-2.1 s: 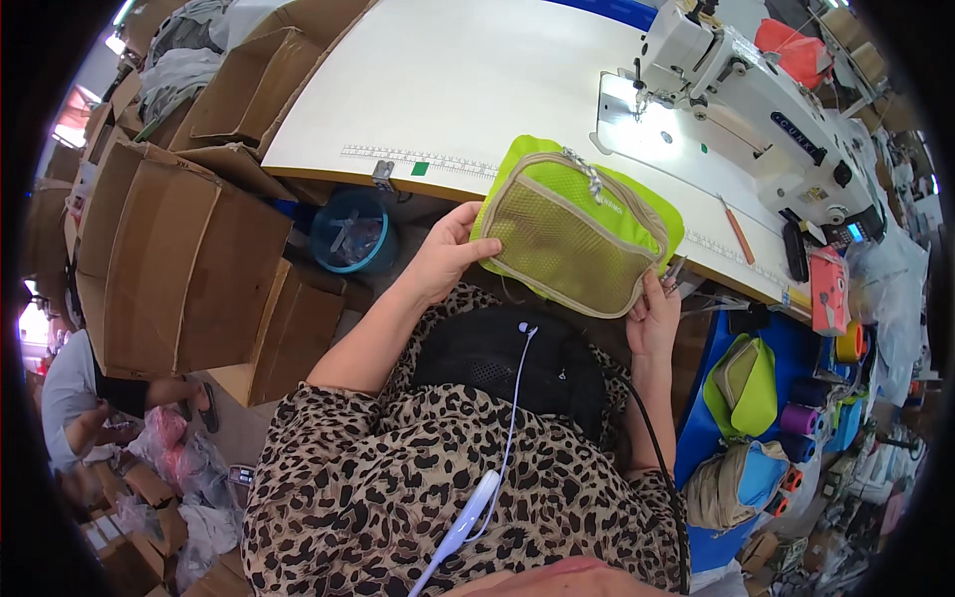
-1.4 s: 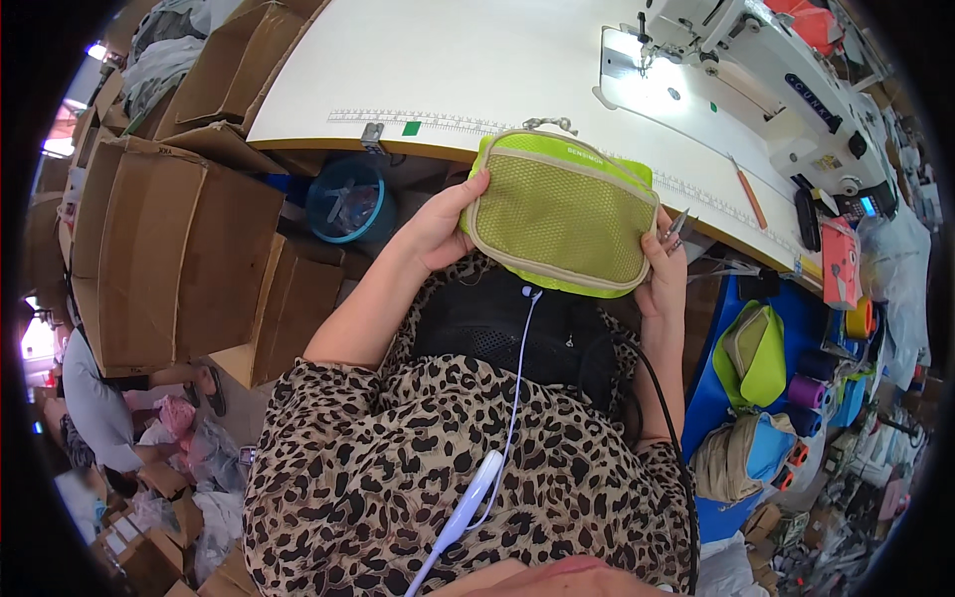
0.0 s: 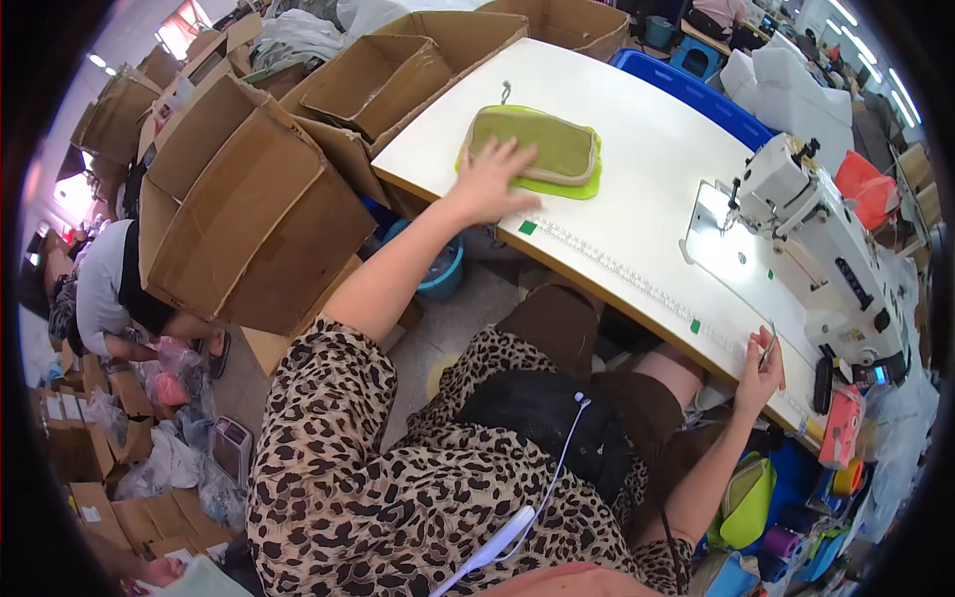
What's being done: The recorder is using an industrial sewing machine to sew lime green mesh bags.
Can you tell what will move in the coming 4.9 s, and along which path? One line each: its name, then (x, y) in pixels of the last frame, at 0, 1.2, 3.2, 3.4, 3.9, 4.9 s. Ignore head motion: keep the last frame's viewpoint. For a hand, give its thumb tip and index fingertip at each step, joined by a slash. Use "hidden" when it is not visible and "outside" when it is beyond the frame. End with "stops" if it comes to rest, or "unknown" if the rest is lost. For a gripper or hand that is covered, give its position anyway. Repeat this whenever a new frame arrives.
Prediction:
lime green mesh pouch with backing panel: (533, 149) (381, 72) (391, 82) stops
lime green mesh panel: (752, 510) (752, 510) (624, 285) (618, 280) (625, 281) (634, 284)
metal thread snips: (767, 351) (854, 364) (851, 343) stops
left hand: (538, 205)/(532, 150) (390, 87)/(381, 70) (619, 281)/(649, 235) (597, 238)/(617, 194) (586, 212)/(599, 184) (589, 226)/(587, 130)
right hand: (753, 343)/(761, 329) (833, 370)/(843, 361) (716, 348)/(730, 318) (716, 347)/(729, 319) (725, 345)/(737, 317) unknown

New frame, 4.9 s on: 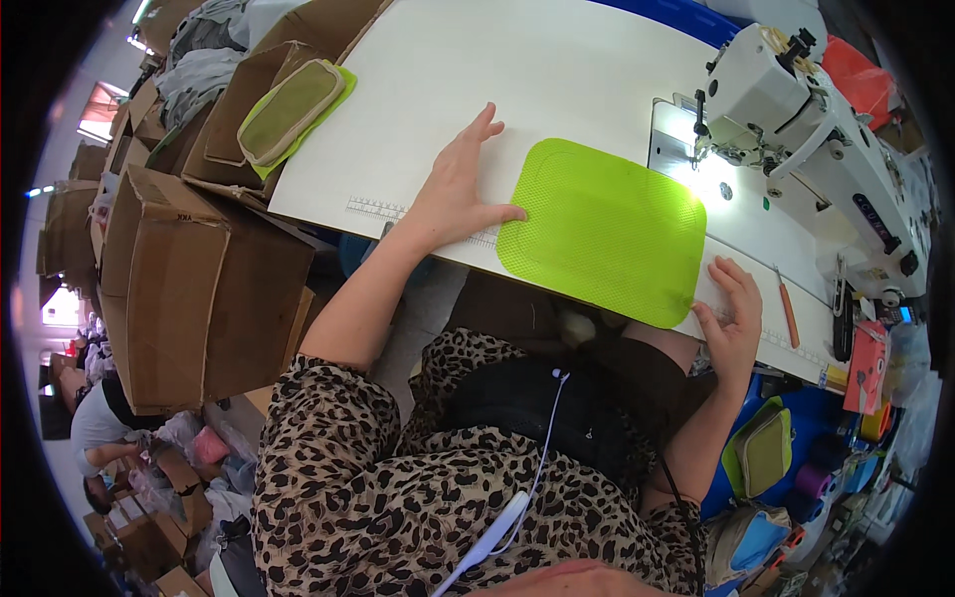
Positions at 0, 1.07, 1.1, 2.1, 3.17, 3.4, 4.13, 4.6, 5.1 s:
lime green mesh pouch with beige zipper sides: (764, 451) (764, 451) (764, 451) (764, 451) (766, 442) (791, 446) (604, 325) (595, 342) (594, 357)
lime green mesh panel: (603, 231) (602, 214) (601, 213) (608, 212) (593, 205) (596, 204) (603, 208) stops
left hand: (519, 206)/(490, 108) (511, 204)/(504, 111) (511, 202)/(504, 111) (516, 204)/(528, 148) (508, 201)/(512, 128) (510, 199)/(517, 125) (605, 350)/(625, 269) (559, 357)/(572, 314) (589, 352)/(588, 338)

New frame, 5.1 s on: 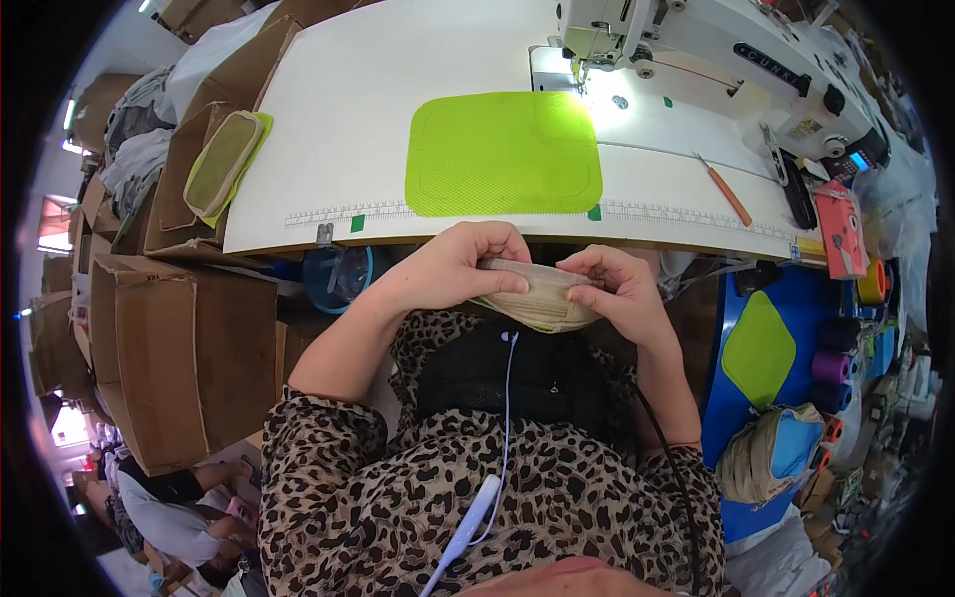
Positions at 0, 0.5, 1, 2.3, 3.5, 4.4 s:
lime green mesh pouch with beige zipper sides: (537, 296) (546, 303) (536, 308) (540, 306) (478, 154) (518, 178)
left hand: (526, 289)/(522, 276) (532, 290)/(528, 285) (522, 283)/(531, 280) (524, 298)/(524, 284) (531, 120)/(511, 118) (531, 146)/(524, 153)
right hand: (567, 297)/(559, 270) (570, 305)/(566, 273) (581, 301)/(573, 272) (557, 301)/(558, 282) (548, 155)/(551, 148) (560, 221)/(551, 180)

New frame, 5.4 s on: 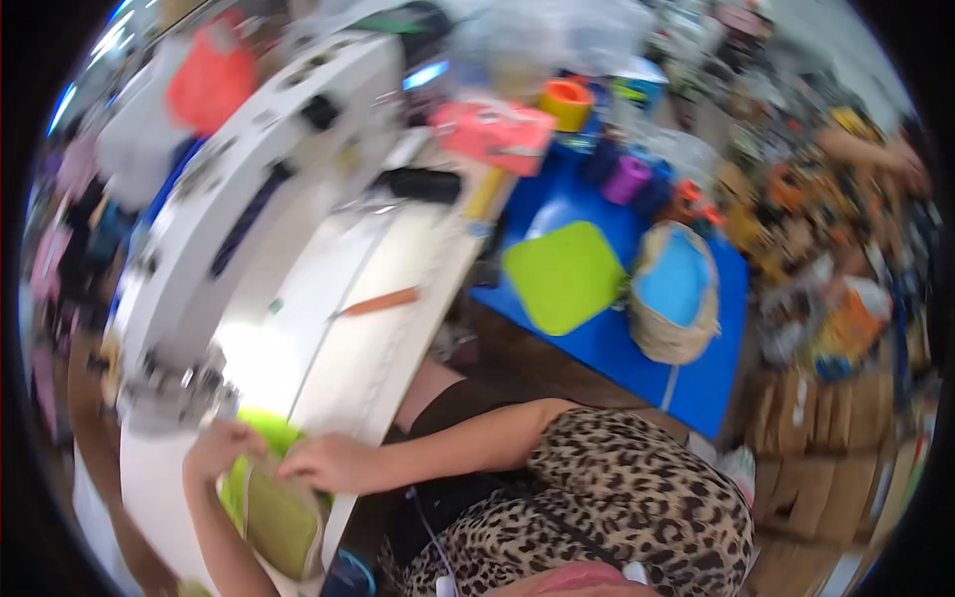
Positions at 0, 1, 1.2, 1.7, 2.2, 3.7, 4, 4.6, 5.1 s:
lime green mesh pouch with beige zipper sides: (279, 512) (315, 472) (308, 452) (304, 435) (309, 437) (280, 513) (287, 465) (296, 448) (297, 479)
left hand: (258, 447)/(259, 448) (261, 442)/(242, 425) (203, 567)/(168, 568) unknown
right hand: (310, 478)/(285, 471) (318, 384)/(308, 380) (313, 383)/(303, 380) (308, 367)/(299, 362) (309, 377)/(303, 367) (286, 452)/(277, 450) (294, 406)/(285, 400) (300, 387)/(293, 381) (306, 418)/(297, 412)

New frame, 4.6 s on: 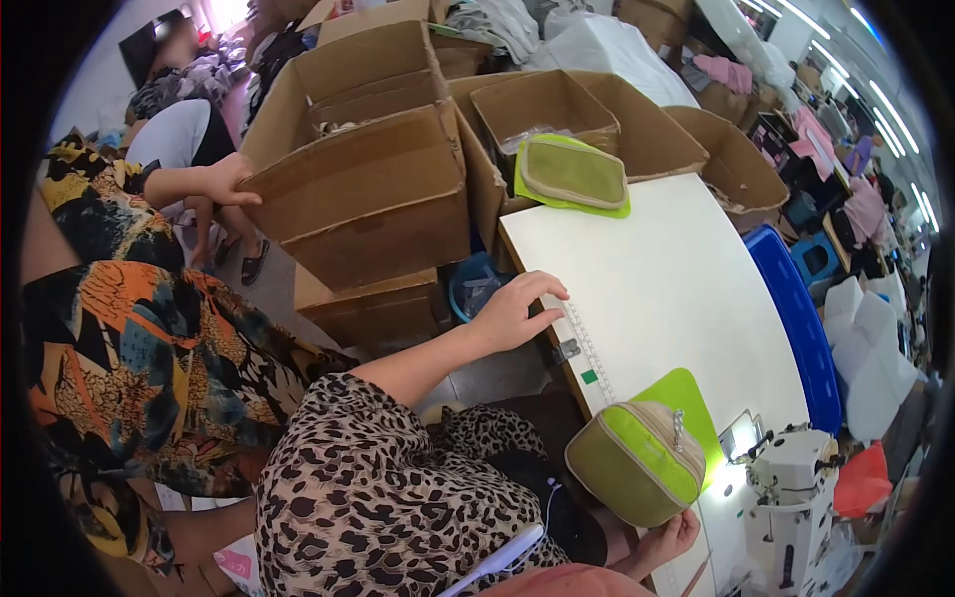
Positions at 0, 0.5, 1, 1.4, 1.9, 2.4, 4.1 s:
lime green mesh pouch with beige zipper sides: (636, 461) (624, 460) (620, 458) (622, 457) (623, 461) (619, 474) (594, 478)
left hand: (560, 316)/(562, 300) (577, 345)/(585, 334) (600, 363)/(613, 354) (604, 372)/(617, 362) (617, 417)/(645, 390) (599, 457)/(625, 439) (548, 457)/(580, 438)
right hand: (676, 515)/(682, 510) (660, 514)/(669, 512) (655, 510)/(665, 508) (656, 509)/(665, 505) (655, 507)/(664, 504) (659, 517)/(667, 515) (628, 526)/(636, 509)

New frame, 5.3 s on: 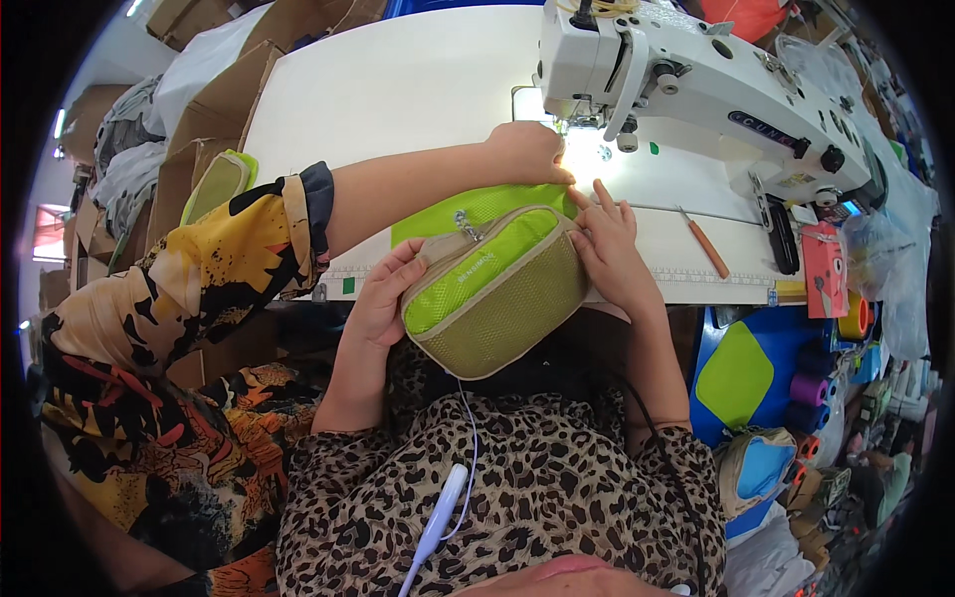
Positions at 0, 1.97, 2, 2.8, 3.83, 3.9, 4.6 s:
lime green mesh pouch with beige zipper sides: (492, 291) (491, 334) (491, 334) (503, 328) (512, 352) (510, 352) (464, 326)
left hand: (569, 186)/(543, 170) (485, 347)/(497, 309) (485, 347)/(496, 309) (486, 327)/(488, 311) (508, 356)/(495, 348) (508, 355)/(494, 346) (439, 302)/(432, 301)
right hand: (572, 235)/(578, 231) (508, 341)/(506, 313) (508, 341)/(507, 314) (513, 328)/(516, 310) (534, 352)/(537, 342) (534, 348)/(538, 340) (483, 318)/(485, 309)

